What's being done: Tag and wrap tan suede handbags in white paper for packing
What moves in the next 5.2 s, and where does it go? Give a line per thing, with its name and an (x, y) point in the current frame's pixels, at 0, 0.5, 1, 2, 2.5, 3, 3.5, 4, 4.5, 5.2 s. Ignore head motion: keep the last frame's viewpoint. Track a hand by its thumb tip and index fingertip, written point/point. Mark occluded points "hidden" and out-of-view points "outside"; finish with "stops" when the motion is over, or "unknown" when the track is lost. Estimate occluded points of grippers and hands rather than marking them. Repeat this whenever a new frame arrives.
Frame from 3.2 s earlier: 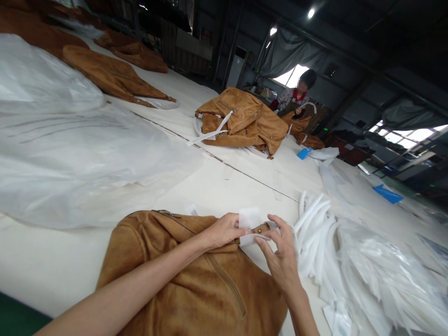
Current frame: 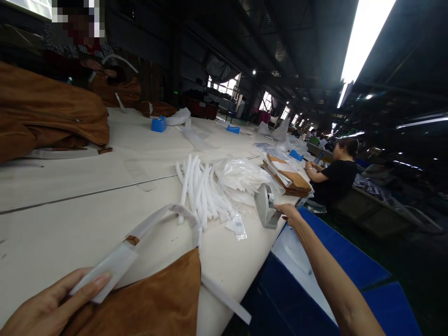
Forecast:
small white paper piece: hidden hidden hidden (100, 284) (91, 286) (82, 287) (28, 299) (66, 284) (87, 279) outside
piece of clear tape: hidden (280, 224) (242, 239) (99, 293) hidden hidden hidden hidden hidden hidden
right hand: (275, 200)/(275, 203) (279, 217)/(282, 222) (246, 234)/(246, 241) (100, 287)/(114, 297) (93, 291)/(103, 292) (74, 291)/(87, 293) (61, 292)/(57, 298) (47, 289)/(56, 305) (67, 277)/(78, 292) (213, 280)/(213, 284)

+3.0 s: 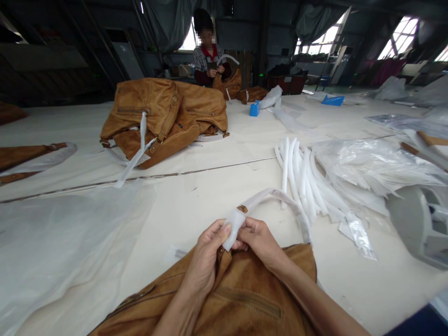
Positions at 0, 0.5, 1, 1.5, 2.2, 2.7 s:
tan suede handbag: (224, 306) (224, 316) (221, 311) (213, 314) (218, 321) (217, 327)
small white paper piece: (233, 228) (213, 222) (227, 222) (235, 224) (197, 181) (198, 202)
left hand: (232, 225)/(236, 231) (212, 220)/(219, 220) (225, 225)/(227, 222) (231, 230)/(238, 217) (197, 195)/(197, 191) (159, 282)/(154, 269)
right hand: (234, 231)/(238, 234) (232, 231)/(227, 231) (226, 225)/(228, 236) (230, 220)/(233, 231) (333, 280)/(324, 278) (296, 270)/(299, 240)

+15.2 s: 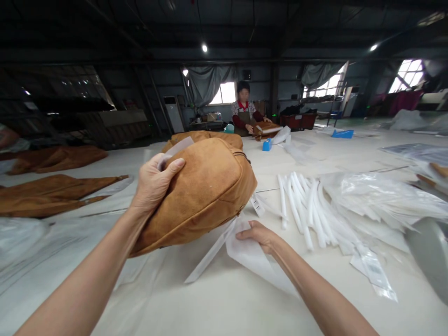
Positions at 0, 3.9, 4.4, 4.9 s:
tan suede handbag: (196, 194) hidden (252, 240) (244, 197)
long white paper strip: (252, 252) hidden (295, 211) (235, 279)

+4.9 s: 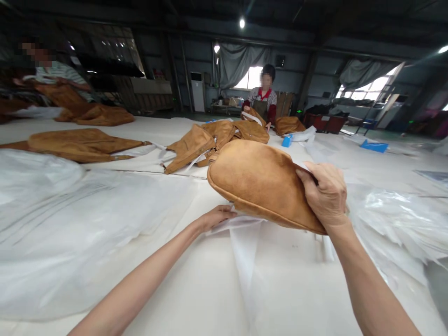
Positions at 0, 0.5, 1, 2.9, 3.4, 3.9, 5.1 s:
tan suede handbag: (266, 185) (267, 186) (239, 243) (254, 244) (255, 241) (257, 247) (255, 250)
long white paper strip: (245, 257) (244, 276) (256, 223) hidden (251, 296) (250, 328) outside
left hand: (241, 214)/(241, 212) (235, 242)/(237, 239) outside (214, 257)/(215, 231) (239, 237)/(237, 239) (246, 260)/(241, 253) (223, 259)/(234, 245)
right hand: (301, 171)/(300, 169) (297, 170)/(297, 169) (265, 249)/(257, 243) unknown

